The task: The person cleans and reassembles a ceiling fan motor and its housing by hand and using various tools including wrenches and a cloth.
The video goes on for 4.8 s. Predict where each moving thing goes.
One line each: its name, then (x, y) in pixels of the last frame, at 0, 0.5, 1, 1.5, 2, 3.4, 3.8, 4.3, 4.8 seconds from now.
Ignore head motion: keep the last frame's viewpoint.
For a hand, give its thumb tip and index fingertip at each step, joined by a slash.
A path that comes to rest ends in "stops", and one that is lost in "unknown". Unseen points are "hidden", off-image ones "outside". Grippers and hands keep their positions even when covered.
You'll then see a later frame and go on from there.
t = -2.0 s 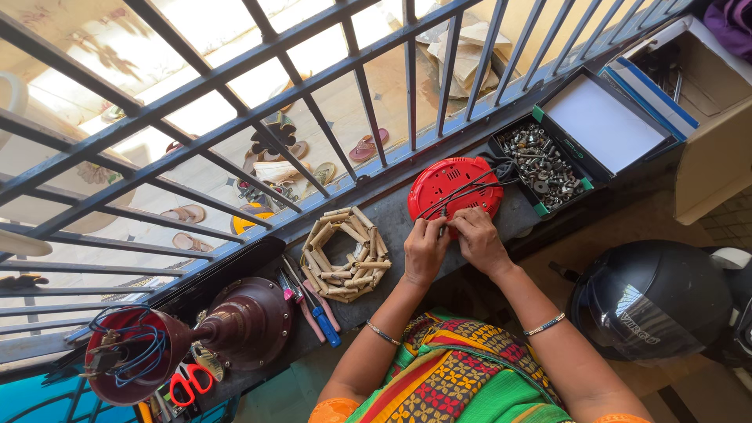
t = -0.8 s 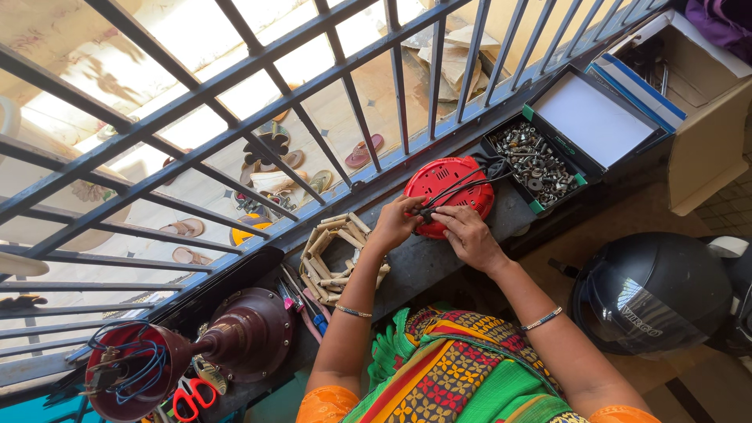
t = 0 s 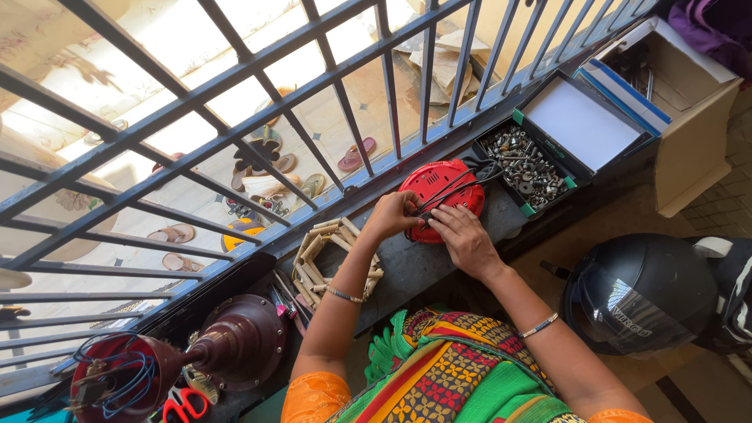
red dome-shaped appliance with black cord: (442, 199) (439, 198) (439, 198) (439, 200) (433, 200) (420, 197) (429, 203) (406, 213) (413, 229)
left hand: (421, 225)/(416, 206) (423, 228)/(408, 215) (424, 216)/(413, 206) (422, 217)/(425, 210) (367, 221)/(380, 211) (433, 216)/(380, 199) (411, 205)/(380, 190) (397, 216)/(421, 207) (409, 230)/(432, 231)
right hand: (445, 235)/(432, 219) (445, 246)/(430, 224) (442, 248)/(429, 224) (441, 247)/(429, 223) (441, 242)/(425, 222) (441, 194)/(444, 174) (447, 201)/(453, 174) (439, 220)/(433, 169) (435, 210)/(430, 192)

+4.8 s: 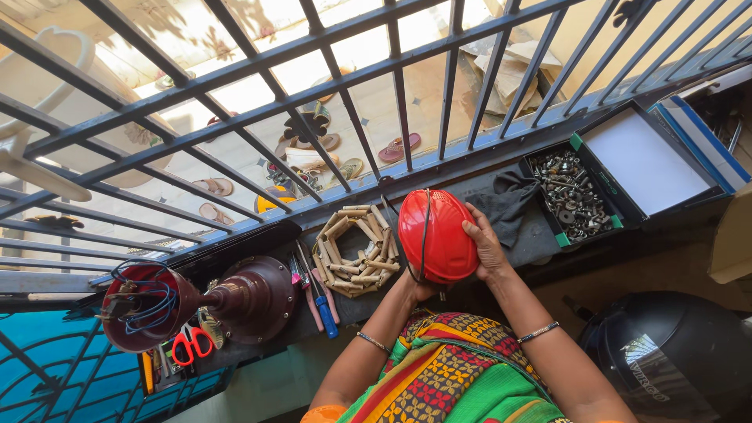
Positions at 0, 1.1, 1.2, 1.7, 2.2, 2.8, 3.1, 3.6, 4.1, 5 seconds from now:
red dome-shaped appliance with black cord: (438, 236) (441, 230) (440, 232) (440, 238) (442, 242) (449, 238) (450, 237) (447, 230) (448, 231) (422, 237)
left hand: (433, 236)/(457, 243) (405, 239)/(405, 226) (396, 232)/(403, 222) (431, 237)/(407, 223) (438, 239)/(408, 223) (446, 238)/(416, 217) (444, 243)/(411, 215) (441, 279)/(414, 246) (434, 272)/(415, 258) (427, 283)/(408, 275)
right hand: (465, 223)/(464, 204) (466, 211)/(463, 197) (463, 215)/(461, 198) (460, 225)/(460, 203) (424, 198)/(425, 193) (452, 193)/(450, 186) (465, 192)/(455, 190) (466, 186)/(460, 187) (481, 193)/(478, 200) (444, 201)/(440, 198)

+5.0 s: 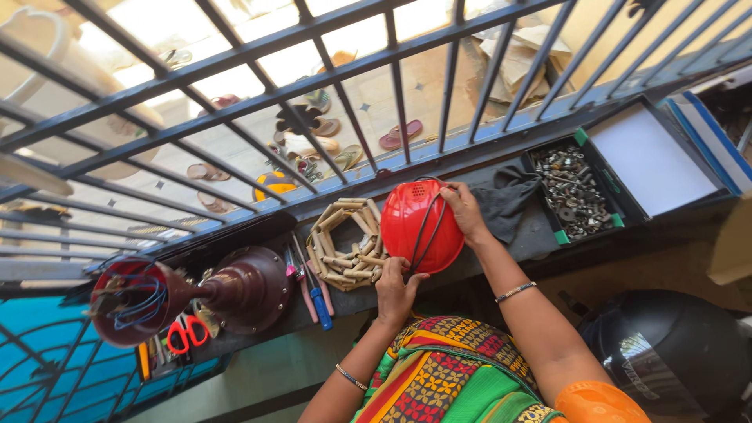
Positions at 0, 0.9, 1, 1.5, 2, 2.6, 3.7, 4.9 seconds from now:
dark grey cloth: (505, 201) (507, 217) (496, 229) (463, 314) outside outside hidden (42, 421)
maroon fan housing with blue wires: (200, 294) (200, 294) (200, 294) (200, 294) (200, 294) (200, 294) (233, 257) (225, 270)
left hand: (426, 273)/(406, 265) (425, 271)/(405, 264) (429, 268)/(413, 250) (426, 305)/(422, 262) (397, 363)/(380, 336) (324, 418)/(323, 410) (132, 240)/(143, 225) (117, 262)/(125, 245)
right hand: (446, 190)/(442, 187) (492, 224)/(502, 212) (486, 234)/(499, 230) (469, 275)/(471, 272) (405, 338)/(400, 321) (343, 330)/(334, 329) (208, 274)/(207, 252) (224, 293)/(240, 266)

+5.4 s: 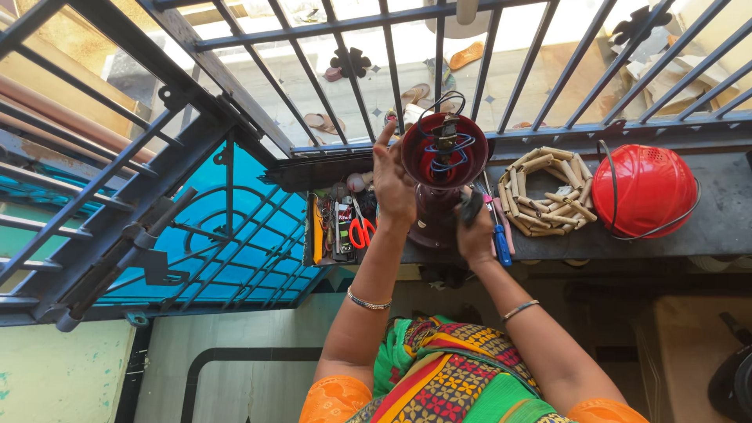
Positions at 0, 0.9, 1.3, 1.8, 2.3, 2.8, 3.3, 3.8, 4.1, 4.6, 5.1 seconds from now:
dark grey cloth: (470, 208) (457, 197) (446, 211) (469, 198) (457, 211) (470, 201) (424, 266) (471, 198) (437, 268) (479, 217) (457, 238)
left hand: (380, 152)/(395, 128) (452, 217)/(424, 179) (453, 215)/(422, 179) (444, 217)/(421, 178) (450, 193)/(448, 181) (451, 191)/(448, 182) (451, 191)/(445, 179) (451, 190)/(447, 179) (453, 191)/(445, 178) (435, 244)/(410, 209) (436, 272)/(425, 237)
right hand: (459, 207)/(467, 193) (437, 198)/(447, 182) (444, 206)/(448, 193) (467, 201)/(467, 185) (438, 227)/(458, 203) (467, 220)/(478, 191) (413, 277)/(410, 254) (462, 215)/(468, 206) (429, 266)/(424, 245) (452, 237)/(460, 217) (439, 251)/(447, 225)

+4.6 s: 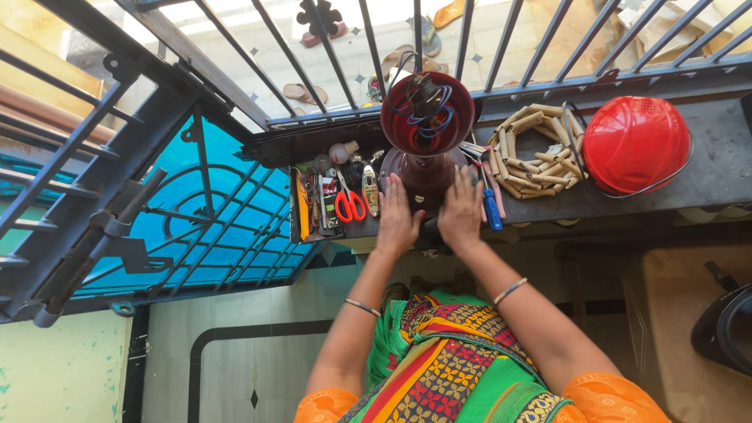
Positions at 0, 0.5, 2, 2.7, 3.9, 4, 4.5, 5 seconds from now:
dark grey cloth: (468, 182) (446, 204) (446, 208) (432, 232) (432, 204) (441, 208) (440, 174) (488, 234)
maroon fan housing with blue wires: (427, 148) (436, 151) (434, 150) (427, 157) (418, 151) (419, 153) (414, 156) (396, 168)
left hand: (424, 212)/(395, 177) (426, 241)/(412, 205) (417, 245)/(429, 229) (389, 220)/(390, 215) (427, 159)/(420, 145) (427, 159)/(421, 147) (422, 162)/(415, 146) (418, 182)/(399, 165)
right hand: (441, 204)/(449, 183) (428, 219)/(435, 192) (429, 220)/(436, 194) (439, 239)/(425, 230) (435, 186)/(441, 159) (457, 178)/(457, 164) (468, 112)/(453, 106) (522, 216)/(504, 217)

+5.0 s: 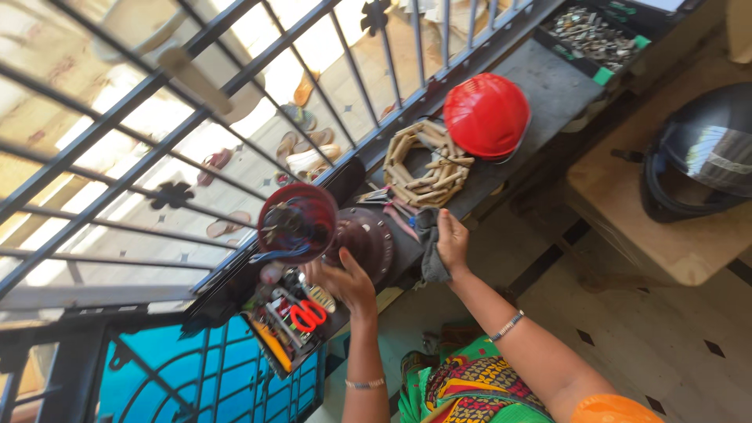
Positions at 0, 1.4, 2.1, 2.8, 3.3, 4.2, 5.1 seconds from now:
dark grey cloth: (431, 244) (700, 160) (600, 92) (654, 31) outside (693, 32) outside
maroon fan housing with blue wires: (329, 237) (345, 229) (345, 229) (345, 229) (345, 229) hidden hidden
black box lid with white lining: hidden outside outside outside outside (598, 32) (617, 12)
left hand: (343, 250)/(317, 249) (696, 182)/(682, 156) (578, 108)/(579, 102) (591, 80)/(590, 75) (612, 58)/(610, 51) (619, 43)/(563, 53) (601, 36)/(580, 24)
right hand: (444, 213)/(433, 222) (710, 164)/(687, 164) (614, 69)/(603, 94) (669, 7)/(655, 19) outside (680, 22)/(685, 26) outside

